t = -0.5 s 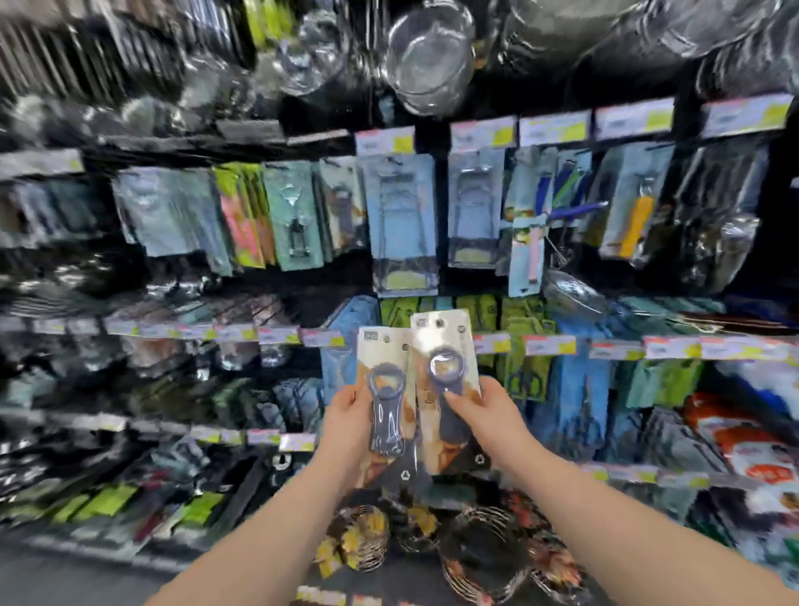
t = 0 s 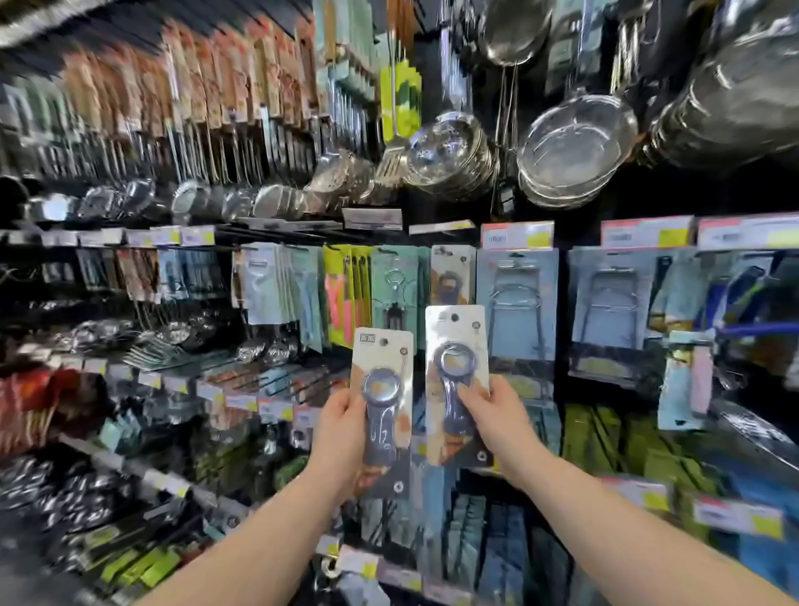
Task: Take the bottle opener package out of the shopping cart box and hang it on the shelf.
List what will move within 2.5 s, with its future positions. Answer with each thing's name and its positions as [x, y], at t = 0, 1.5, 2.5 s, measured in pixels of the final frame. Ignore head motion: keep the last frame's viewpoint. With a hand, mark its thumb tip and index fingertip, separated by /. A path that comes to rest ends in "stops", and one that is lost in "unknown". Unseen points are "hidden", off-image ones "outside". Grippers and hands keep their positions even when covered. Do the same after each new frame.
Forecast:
blue bottle opener package: [457, 385] [422, 300] [445, 295]
left hand: [365, 390]/[374, 405] [411, 292]/[419, 288] [429, 285]/[427, 282]
right hand: [457, 383]/[465, 381] [429, 300]/[428, 294] [448, 303]/[461, 294]

